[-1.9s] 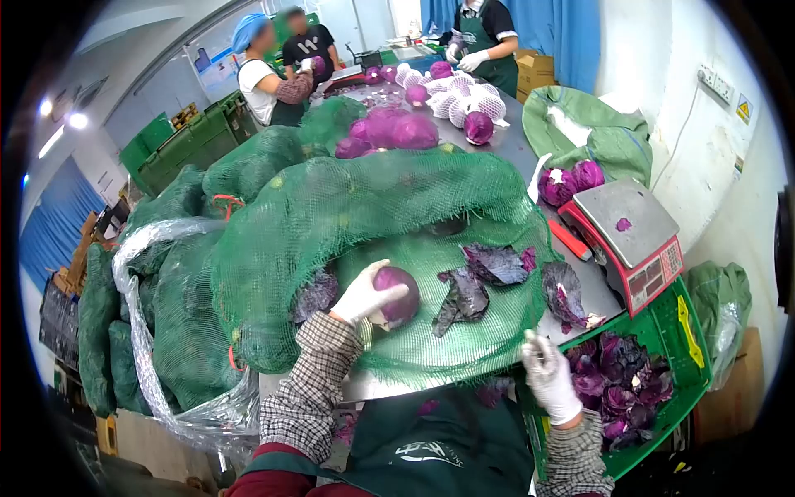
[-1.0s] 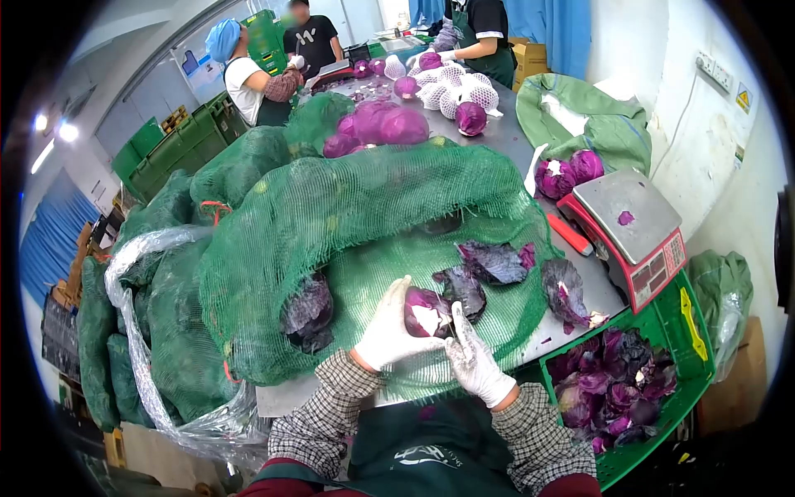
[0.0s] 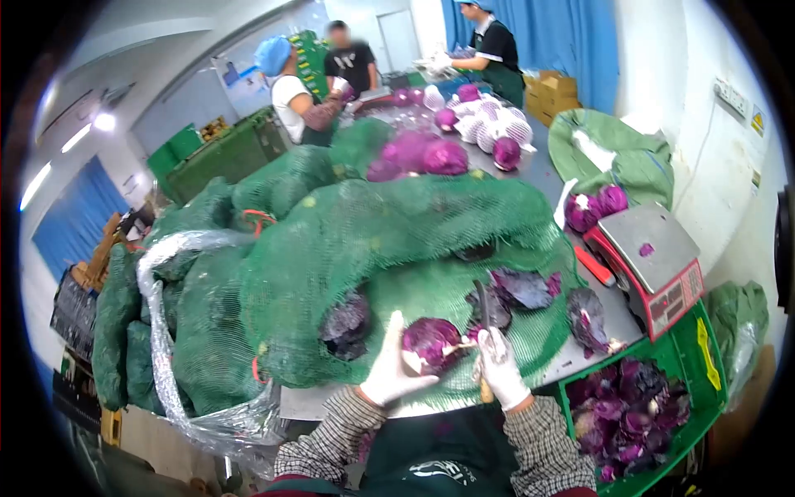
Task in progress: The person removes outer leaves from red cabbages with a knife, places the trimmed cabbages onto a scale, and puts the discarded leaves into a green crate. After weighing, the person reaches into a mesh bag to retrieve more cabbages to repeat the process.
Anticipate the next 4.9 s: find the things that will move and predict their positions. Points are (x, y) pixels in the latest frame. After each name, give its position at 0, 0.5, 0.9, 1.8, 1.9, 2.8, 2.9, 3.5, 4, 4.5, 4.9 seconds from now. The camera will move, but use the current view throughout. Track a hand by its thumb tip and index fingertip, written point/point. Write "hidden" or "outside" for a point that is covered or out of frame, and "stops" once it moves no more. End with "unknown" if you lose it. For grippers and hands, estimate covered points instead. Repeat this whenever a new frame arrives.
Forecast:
small red cabbage: (430, 345) (456, 339) (457, 338) (429, 339) (436, 343) (454, 331) (455, 329) (447, 339) (445, 334) (430, 338) (484, 334)
wooden-handled knife: (483, 326) (638, 349) (489, 327) (637, 359) (648, 352) (474, 321) (474, 319) (531, 330) (475, 333) (545, 345) (597, 351)
large purple cabbage leaf: hidden hidden hidden hidden hidden hidden hidden hidden hidden (518, 331) (590, 365)
left hand: (435, 378)/(400, 315) (459, 370)/(447, 316) (460, 368)/(444, 316) (427, 364)/(416, 318) (432, 368)/(425, 316) (459, 349)/(435, 300) (461, 348)/(437, 297) (445, 365)/(431, 310) (449, 358)/(432, 308) (404, 341)/(424, 323) (454, 321)/(478, 312)
right hand: (478, 337)/(476, 339) (614, 373)/(646, 343) (468, 346)/(477, 335) (627, 369)/(630, 355) (642, 373)/(650, 355) (477, 343)/(482, 337) (478, 340)/(482, 333) (537, 330)/(539, 328) (471, 360)/(486, 336) (542, 350)/(542, 344) (586, 369)/(597, 348)

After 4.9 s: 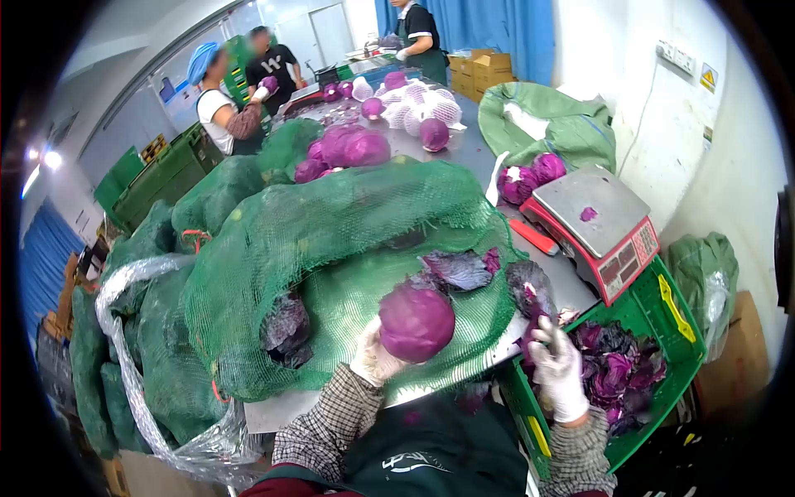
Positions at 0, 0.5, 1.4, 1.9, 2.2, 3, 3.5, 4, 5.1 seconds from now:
small red cabbage: (416, 323) (441, 331) (410, 336) (430, 336) (411, 328) (372, 332) (369, 325) (412, 321) (477, 311)
wooden-handled knife: (543, 326) (459, 315) (504, 303) (476, 314) (456, 321) (415, 316) (417, 310) (462, 311) (523, 304)
large purple cabbage leaf: (532, 344) (514, 351) stops
left hand: (380, 315)/(409, 301) (450, 366)/(428, 304) (410, 362)/(388, 314) (430, 362)/(412, 312) (411, 349)/(392, 306) (368, 328)/(359, 315) (344, 329)/(357, 311) (385, 332)/(393, 297) (464, 298)/(461, 283)
right hand: (533, 346)/(543, 322) (465, 340)/(470, 311) (506, 300)/(494, 318) (519, 356)/(533, 322) (459, 346)/(462, 326) (400, 347)/(402, 323) (398, 346)/(403, 326) (451, 339)/(455, 332) (512, 326)/(519, 321)

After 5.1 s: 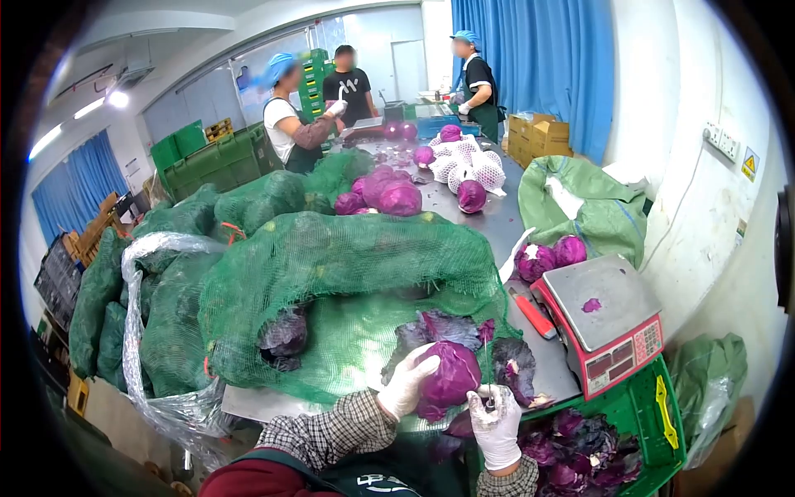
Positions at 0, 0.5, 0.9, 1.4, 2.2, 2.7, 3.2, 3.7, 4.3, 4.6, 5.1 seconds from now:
small red cabbage: (446, 374) (453, 375) (453, 382) (451, 387) (455, 393) (450, 347) (515, 358) (618, 267) stops
wooden-handled knife: (488, 379) (508, 378) (491, 387) (563, 390) (545, 375) (538, 385) (558, 360) (556, 473) (544, 464) (541, 465) (540, 472)
purple cabbage leaf piece: hidden hidden hidden hidden (524, 376) (552, 385) stops
left hand: (435, 359)/(441, 345) (458, 372)/(446, 341) (449, 407)/(454, 340) (446, 412)/(456, 352) (446, 420)/(462, 358) (430, 321)/(476, 341) (507, 328)/(521, 335) (625, 284)/(608, 232) (604, 277)/(587, 241) (592, 328)/(595, 306) (602, 273)/(601, 263)
right hand: (472, 396)/(480, 393) (486, 392)/(497, 383) (472, 404)/(478, 391) (554, 389)/(555, 389) (535, 377)/(536, 371) (517, 406)/(536, 386) (545, 379)/(554, 366) (534, 486)/(540, 478) (529, 476)/(538, 464) (524, 476)/(535, 466) (523, 477)/(528, 463)

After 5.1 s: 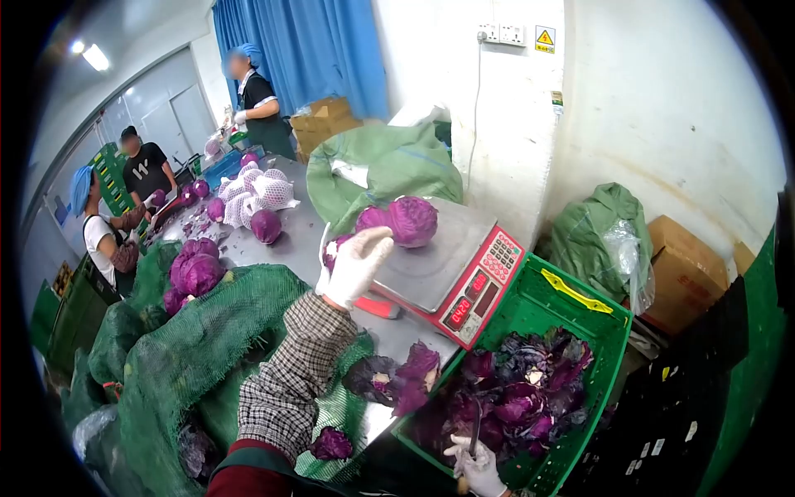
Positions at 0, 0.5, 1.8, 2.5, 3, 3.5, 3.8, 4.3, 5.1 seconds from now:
small red cabbage: (411, 221) (411, 219) (340, 223) stops
red cabbage with dark outer leaves: (199, 450) (199, 450) (199, 450) (224, 468) (239, 472) (240, 470) (241, 471) (245, 460) (265, 442)
wooden-handled knife: (473, 437) (431, 383) (384, 367) (304, 463) (282, 475) (289, 470) (275, 460) (262, 429) (302, 432)
dark cabbage leaf with white stem: (373, 379) (373, 379) (357, 390) hidden hidden hidden hidden hidden hidden
left hand: (388, 242)/(386, 230) (435, 251)/(411, 194) (331, 346)/(323, 313) (230, 463)/(194, 441) (249, 488)/(211, 460) (252, 486)/(210, 458) (255, 485)/(210, 460) (267, 486)/(212, 460) (258, 446)/(250, 417)
right hand: (460, 451)/(455, 436) (420, 412)/(406, 404) (377, 394)/(376, 380) (302, 474)/(299, 456) (281, 485)/(278, 476) (289, 479)/(295, 471) (274, 470)/(285, 462) (290, 459)/(265, 425) (571, 425)/(569, 409)

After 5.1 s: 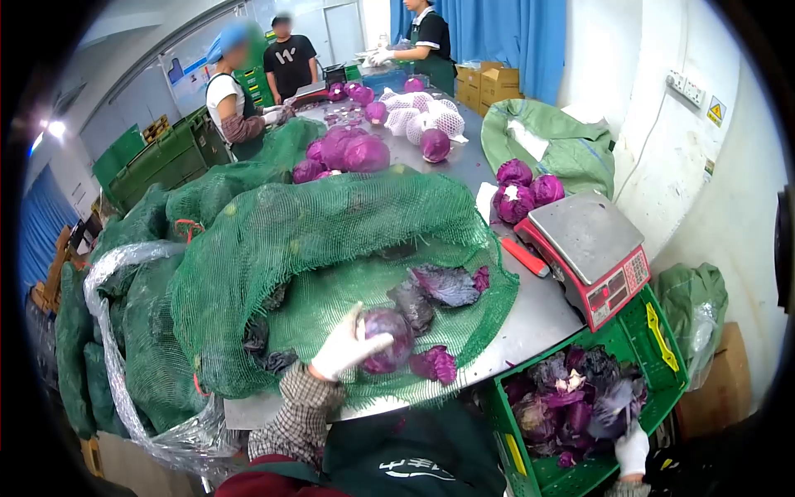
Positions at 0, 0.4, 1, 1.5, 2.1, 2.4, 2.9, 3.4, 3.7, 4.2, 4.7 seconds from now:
red cabbage with dark outer leaves: (384, 340) (414, 344) (425, 345) (411, 359) (421, 353) (425, 349) (427, 341) (431, 343) (434, 336) (403, 368) (391, 363)
wooden-handled knife: (442, 343) (468, 352) (455, 298) (588, 351) (470, 338) (439, 324) (433, 315) (427, 299) (451, 292) (427, 319) (431, 325)
left hand: (391, 340)/(373, 309) (429, 375)/(397, 306) (435, 373)/(415, 314) (398, 385)/(418, 326) (430, 380)/(405, 313) (434, 382)/(408, 312) (440, 362)/(400, 307) (444, 359)/(410, 307) (447, 358)/(409, 309) (411, 379)/(381, 332) (385, 345)/(382, 328)
right hand: (626, 440)/(629, 426) (470, 374)/(475, 353) (458, 317)/(457, 311) (578, 377)/(594, 353) (457, 369)/(459, 345) (445, 353)/(453, 324) (448, 353)/(456, 325) (447, 331)/(448, 309) (458, 310)/(459, 312) (426, 344)/(427, 335) (584, 369)/(594, 354)

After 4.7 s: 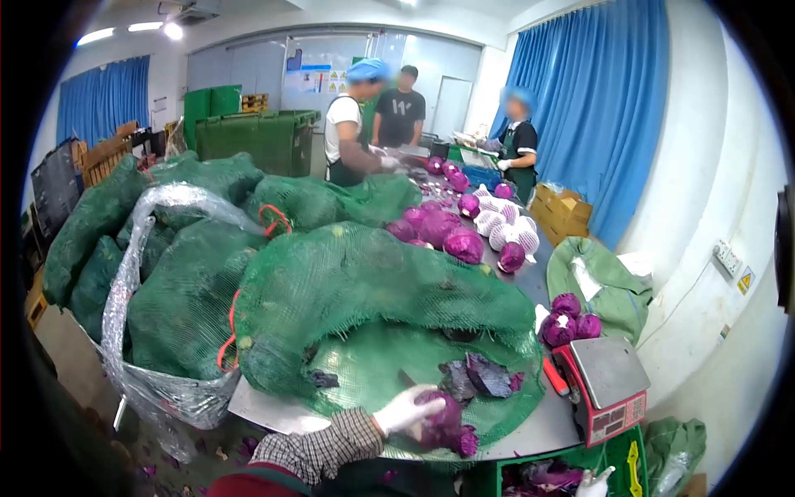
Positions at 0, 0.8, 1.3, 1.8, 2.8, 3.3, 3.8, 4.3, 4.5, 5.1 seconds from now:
red cabbage with dark outer leaves: (435, 420) (446, 422) (461, 422) (440, 425) (445, 418) (454, 409) (468, 412) (456, 414) (423, 411) (435, 414)
wooden-handled knife: (486, 401) (483, 409) (484, 403) (525, 409) (475, 399) (487, 405) (472, 403) (509, 401) (493, 400) (564, 454)
rounded purple cabbage leaf: hidden (402, 386) (367, 360) stops
purple leaf with white rib: hidden hidden hidden hidden hidden hidden hidden (489, 409) (469, 409) hidden
left hand: (444, 403)/(435, 390) (399, 363)/(395, 372) (455, 443)/(465, 390) (426, 449)/(441, 397) (435, 444)/(437, 392) (453, 433)/(443, 377) (468, 433)/(462, 383) (451, 441)/(446, 387) (418, 426)/(416, 384) (446, 398)/(440, 394)
right hand: (576, 468)/(586, 461) (462, 431)/(471, 411) (471, 418)/(478, 404) (512, 422)/(513, 425) (474, 402)/(462, 406) (478, 417)/(482, 402) (473, 425)/(490, 407) (506, 407)/(489, 416) (490, 414)/(472, 423) (541, 474)/(554, 459)

